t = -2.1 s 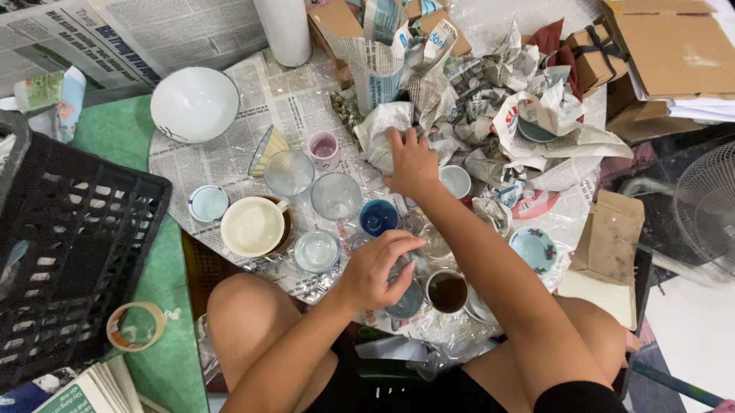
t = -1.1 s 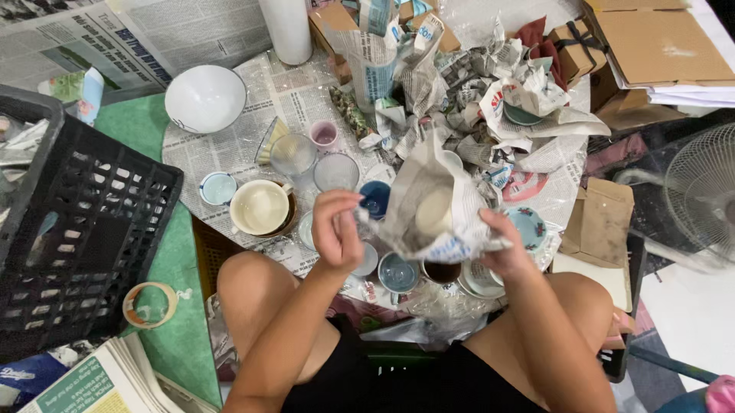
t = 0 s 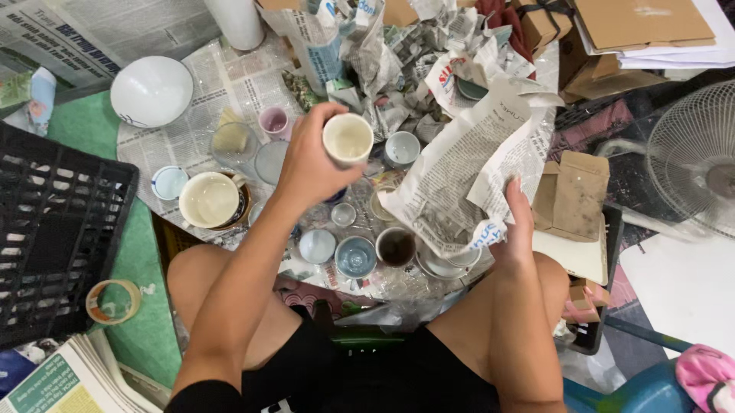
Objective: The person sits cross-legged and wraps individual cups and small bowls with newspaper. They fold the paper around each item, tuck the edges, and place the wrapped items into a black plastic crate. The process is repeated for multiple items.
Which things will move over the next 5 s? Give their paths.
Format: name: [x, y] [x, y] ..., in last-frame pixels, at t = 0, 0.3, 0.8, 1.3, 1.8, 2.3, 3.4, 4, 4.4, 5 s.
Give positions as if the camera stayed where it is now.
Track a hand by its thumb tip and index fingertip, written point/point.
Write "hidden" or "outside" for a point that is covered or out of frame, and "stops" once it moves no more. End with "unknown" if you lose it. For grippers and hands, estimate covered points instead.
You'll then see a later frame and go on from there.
small cream ceramic cup: [347, 140] [374, 129] [372, 150] stops
newspaper sheet with blue lettering: [462, 178] [465, 168] [425, 180] [400, 210] [369, 238] [375, 244] [371, 232] [392, 256] [383, 249] [377, 255]
left hand: [362, 165]/[344, 113] [375, 158]/[368, 107] [374, 172]/[359, 129] [371, 144]/[379, 130] [355, 210]/[354, 200] [347, 212]/[348, 208] [334, 201]/[334, 196] [332, 224]/[341, 223] [328, 220]/[343, 215] [352, 250]/[352, 215]
right hand: [519, 181]/[493, 168] [514, 183]/[488, 174] [482, 183]/[461, 174] [462, 209]/[443, 197] [402, 228]/[423, 192] [418, 224]/[436, 183] [424, 212]/[423, 212] [435, 224]/[434, 210] [455, 214]/[426, 211] [419, 249]/[416, 232]

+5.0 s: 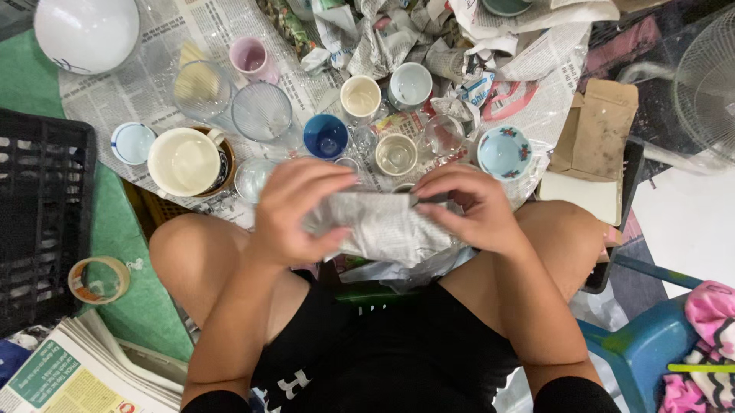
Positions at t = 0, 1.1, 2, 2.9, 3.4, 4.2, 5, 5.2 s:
newspaper sheet with blue lettering: [379, 224] [366, 211] [392, 223] [379, 183] [372, 175] [371, 170] [384, 203] [383, 204]
left hand: [351, 223]/[347, 181] [349, 181]/[341, 173] [364, 205]/[352, 189] [341, 169]/[340, 165] [329, 162]/[324, 172] [335, 163]/[335, 159] [333, 181]/[344, 172] [326, 186]/[344, 187]
right hand: [424, 210]/[421, 192] [402, 200]/[406, 167] [438, 174]/[430, 164] [431, 181]/[460, 129] [393, 196]/[394, 171] [395, 185]/[389, 173] [414, 184]/[416, 168] [416, 180]/[420, 175]

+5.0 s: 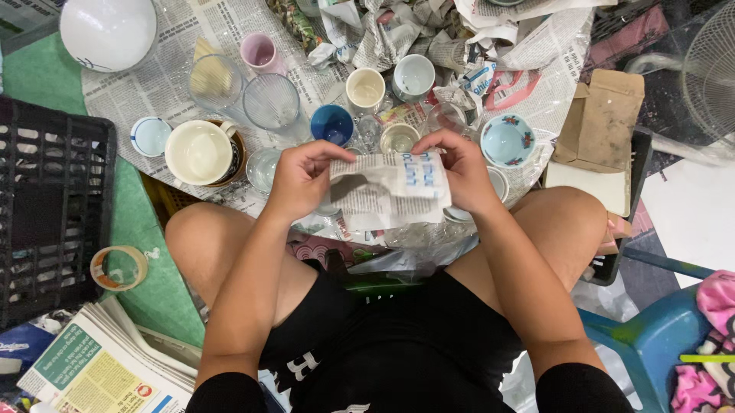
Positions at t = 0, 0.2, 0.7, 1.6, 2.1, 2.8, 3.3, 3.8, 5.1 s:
newspaper sheet with blue lettering: [388, 189] [388, 189] [387, 178] [383, 186] [389, 189] [389, 187] [381, 185] [390, 181] [381, 172]
left hand: [339, 168]/[349, 158] [331, 172]/[349, 172] [331, 177]/[356, 173] [352, 172]/[351, 161] [371, 195]/[365, 190] [348, 177]/[358, 177] [345, 179]/[365, 168] [365, 170]/[368, 160] [367, 173]/[367, 157]
right hand: [418, 170]/[420, 154] [420, 166]/[424, 161] [422, 160]/[422, 145] [415, 147]/[412, 146] [393, 184]/[405, 133] [403, 175]/[402, 163] [401, 177]/[400, 161] [400, 171]/[399, 144] [397, 174]/[394, 159]

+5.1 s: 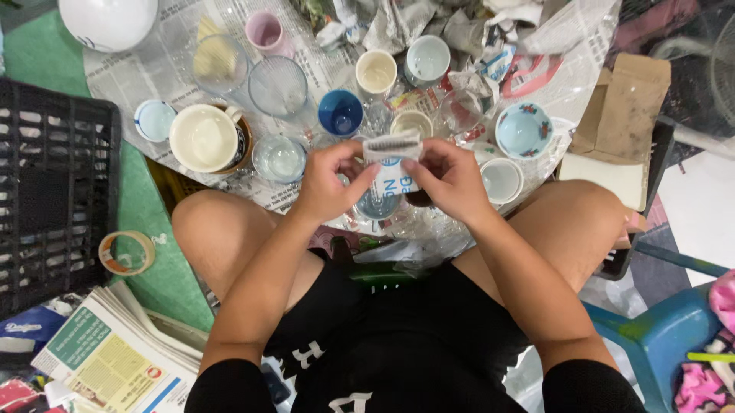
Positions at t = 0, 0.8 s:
right hand: [407, 167]/[405, 151] [406, 168]/[408, 137]

